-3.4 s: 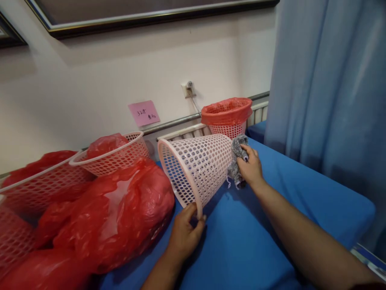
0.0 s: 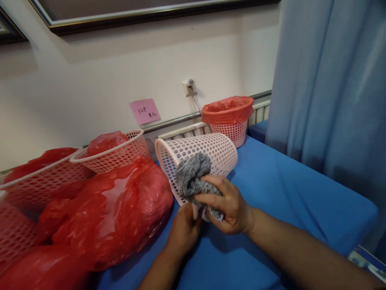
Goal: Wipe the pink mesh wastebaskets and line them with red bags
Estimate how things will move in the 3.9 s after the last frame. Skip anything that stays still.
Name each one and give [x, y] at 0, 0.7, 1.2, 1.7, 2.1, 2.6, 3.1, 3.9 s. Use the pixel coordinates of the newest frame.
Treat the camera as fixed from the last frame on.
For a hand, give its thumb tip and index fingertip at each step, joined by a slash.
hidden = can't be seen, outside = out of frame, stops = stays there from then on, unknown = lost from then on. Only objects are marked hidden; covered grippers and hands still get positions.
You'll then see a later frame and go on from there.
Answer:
empty pink mesh wastebasket: [197, 161] [193, 169] [193, 170] [199, 162] [193, 169] [198, 161] stops
gray cleaning rag: [197, 181] [212, 159] [232, 156] [194, 184] [236, 158] [191, 190] [227, 154] [199, 171]
left hand: [203, 213]/[205, 209] [204, 214]/[209, 204] [198, 212]/[201, 200] [202, 212]/[206, 206] [204, 215]/[206, 205] [196, 208]/[198, 203] unknown
right hand: [208, 211]/[196, 199] [221, 183]/[213, 168] [234, 163]/[230, 151] [210, 211]/[196, 204] [237, 160]/[234, 151] [206, 215]/[192, 207] [229, 168]/[224, 157] [216, 194]/[202, 185]

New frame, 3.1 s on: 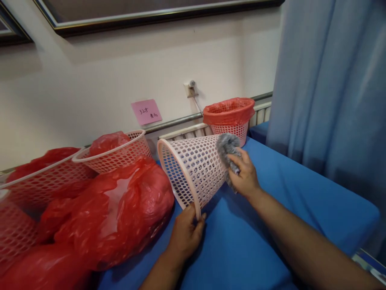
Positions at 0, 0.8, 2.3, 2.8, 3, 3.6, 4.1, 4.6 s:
gray cleaning rag: [229, 155] [201, 172] [244, 169] [244, 181] [246, 190] [238, 184] [239, 178] [235, 208]
right hand: [230, 169]/[226, 158] [217, 194]/[204, 185] [242, 160]/[242, 152] [239, 173]/[232, 162] [241, 177]/[235, 167] [236, 176]/[235, 161] [237, 174]/[238, 161] [229, 196]/[225, 190]

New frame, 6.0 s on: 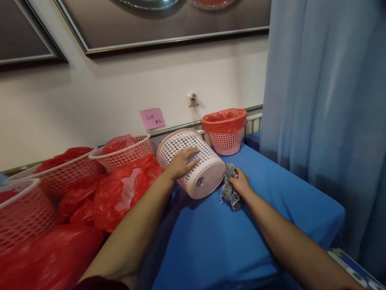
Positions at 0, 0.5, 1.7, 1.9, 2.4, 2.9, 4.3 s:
gray cleaning rag: [230, 188] [220, 198] [215, 184] [203, 182] [231, 182] [216, 191] [217, 183]
left hand: [199, 159]/[201, 152] [199, 159]/[201, 153] [200, 160]/[202, 154] [201, 159]/[204, 154] [201, 159]/[203, 153] [199, 159]/[201, 154] [199, 178]/[201, 164]
right hand: [229, 179]/[229, 168] [219, 193]/[218, 187] [215, 189]/[209, 180] [205, 199]/[197, 190] [229, 179]/[228, 174] [215, 192]/[214, 187] [218, 188]/[213, 179]

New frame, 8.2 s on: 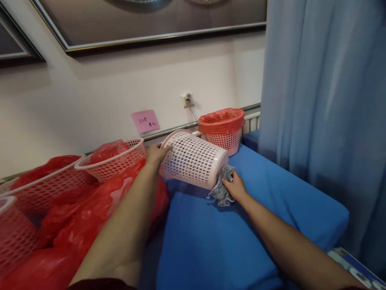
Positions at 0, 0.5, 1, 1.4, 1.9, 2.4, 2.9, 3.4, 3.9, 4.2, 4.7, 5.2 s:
empty pink mesh wastebasket: [193, 160] [177, 146] [195, 169] [203, 166] [193, 172] [195, 171] [197, 169] [198, 170] [199, 170] [201, 170] [203, 169] [205, 171]
gray cleaning rag: [223, 187] [230, 184] [211, 191] [205, 198] [208, 187] [203, 197] [206, 191] [206, 193] [205, 192] [205, 193] [215, 202] [199, 201]
left hand: [174, 146]/[169, 146] [191, 175]/[195, 178] [201, 211]/[206, 207] [196, 211]/[193, 204] [176, 204]/[177, 208] [184, 205]/[184, 207] [183, 205]/[184, 207] [187, 207]/[188, 208] [187, 207]/[188, 207] [191, 209]/[191, 206] [189, 207]/[189, 209] [191, 209]/[189, 203]
right hand: [223, 179]/[226, 171] [230, 177]/[238, 167] [217, 201]/[208, 188] [208, 208]/[201, 189] [219, 202]/[206, 194] [214, 203]/[200, 195] [217, 198]/[206, 192] [217, 199]/[205, 193] [216, 202]/[205, 196] [216, 205]/[202, 195] [222, 197]/[212, 191] [218, 223]/[195, 204]

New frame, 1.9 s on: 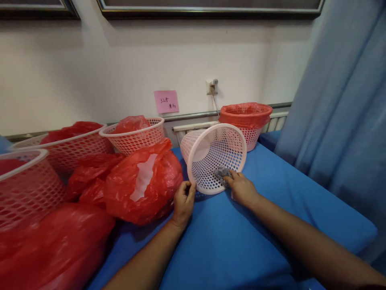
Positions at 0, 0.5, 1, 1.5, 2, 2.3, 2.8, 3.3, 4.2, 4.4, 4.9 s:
empty pink mesh wastebasket: [214, 156] [215, 156] [217, 155] [218, 156] [219, 156] [220, 156] [223, 155] [225, 158] [228, 158] [226, 157] [224, 157]
gray cleaning rag: [223, 175] [217, 184] [220, 179] [220, 180] [220, 179] [220, 179] [232, 189] [215, 186] [219, 185] [226, 174] [228, 172]
left hand: [195, 183]/[194, 188] [201, 186]/[199, 188] [201, 186]/[199, 189] [204, 188]/[203, 190] [204, 189]/[204, 189] [207, 191]/[206, 188] [205, 189]/[204, 191] [208, 191]/[205, 185] [210, 193]/[209, 191] [203, 186]/[200, 187] [200, 184]/[198, 185]
right hand: [232, 190]/[220, 181] [227, 190]/[214, 181] [231, 187]/[220, 179] [230, 188]/[219, 180] [230, 190]/[219, 182] [229, 193]/[216, 181] [240, 186]/[229, 178] [231, 209]/[211, 188] [229, 197]/[218, 188] [236, 184]/[230, 180] [237, 181]/[232, 178]

